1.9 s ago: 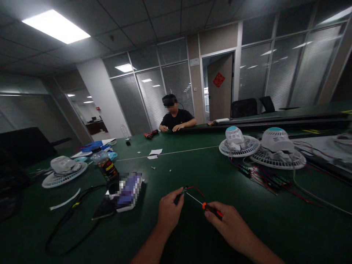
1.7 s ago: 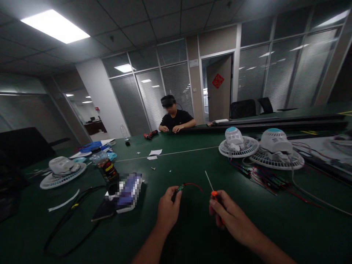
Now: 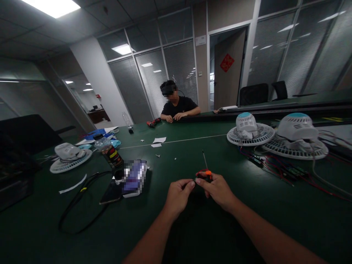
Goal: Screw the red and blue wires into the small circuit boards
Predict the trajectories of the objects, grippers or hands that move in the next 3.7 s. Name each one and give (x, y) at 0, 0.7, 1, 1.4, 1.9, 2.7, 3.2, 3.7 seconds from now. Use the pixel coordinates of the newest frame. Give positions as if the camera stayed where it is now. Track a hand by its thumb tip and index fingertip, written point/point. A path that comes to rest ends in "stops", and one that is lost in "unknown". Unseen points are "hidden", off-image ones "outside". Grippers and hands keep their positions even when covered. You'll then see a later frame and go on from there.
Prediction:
orange and black screwdriver: (208, 173) (209, 174) (208, 175) (209, 174) (213, 173) (233, 183) (233, 182) (265, 162)
small green circuit board with red and blue wires: (195, 181) (195, 185) (193, 183) (194, 181) (189, 175) (193, 163) stops
left hand: (194, 183)/(197, 182) (196, 184)/(200, 188) (194, 184)/(197, 187) (193, 185)/(194, 183) (188, 176)/(190, 176) (180, 175)/(177, 176) (190, 165)/(188, 163) (198, 189)/(196, 197)
right hand: (197, 178)/(197, 179) (197, 181)/(194, 180) (196, 181)/(194, 178) (197, 182)/(196, 178) (203, 178)/(201, 175) (226, 190)/(223, 189) (227, 191)/(223, 190) (251, 168)/(249, 168)

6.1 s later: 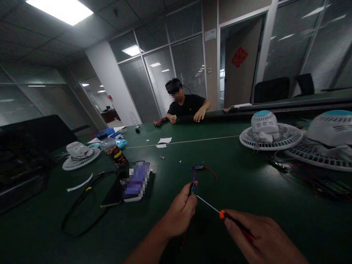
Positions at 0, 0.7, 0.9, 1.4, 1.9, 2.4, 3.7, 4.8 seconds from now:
orange and black screwdriver: (223, 215) (221, 216) (221, 217) (222, 214) (221, 207) (221, 207) (218, 204) (219, 203)
right hand: (227, 221)/(219, 222) (224, 221)/(223, 235) (226, 212)/(230, 244) (226, 207)/(222, 215) (228, 200)/(228, 195) (228, 202)/(233, 186) (238, 196)/(227, 197) (239, 196)/(229, 193)

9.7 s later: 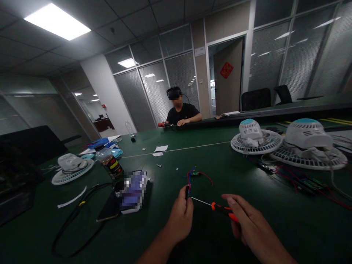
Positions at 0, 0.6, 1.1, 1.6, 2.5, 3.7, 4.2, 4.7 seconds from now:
right hand: (230, 196)/(223, 198) (227, 198)/(225, 194) (226, 201)/(225, 192) (224, 203)/(225, 193) (227, 197)/(222, 195) (224, 203)/(224, 194) stops

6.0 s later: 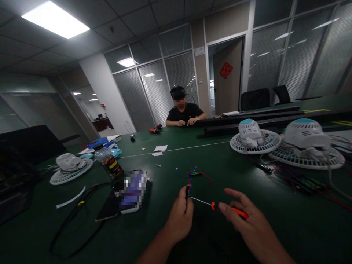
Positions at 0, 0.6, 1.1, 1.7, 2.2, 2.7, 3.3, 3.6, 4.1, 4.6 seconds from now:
right hand: (223, 200)/(224, 193) (226, 198)/(221, 195) (224, 200)/(222, 193) (225, 201)/(221, 198) (224, 201)/(220, 198) (226, 198)/(220, 198) (229, 197)/(223, 193) (228, 197)/(224, 192) (231, 196)/(224, 194) (226, 199)/(226, 190)

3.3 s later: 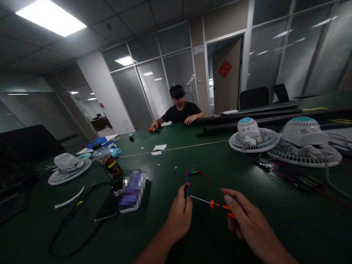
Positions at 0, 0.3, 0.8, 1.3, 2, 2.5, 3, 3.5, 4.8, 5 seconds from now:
right hand: (228, 195)/(222, 192) (226, 195)/(223, 190) (229, 194)/(223, 193) (224, 198)/(225, 188) (228, 194)/(222, 193) (224, 197)/(226, 187) (228, 194)/(221, 193) (225, 197)/(223, 190) (223, 202)/(219, 203) (221, 202)/(218, 205)

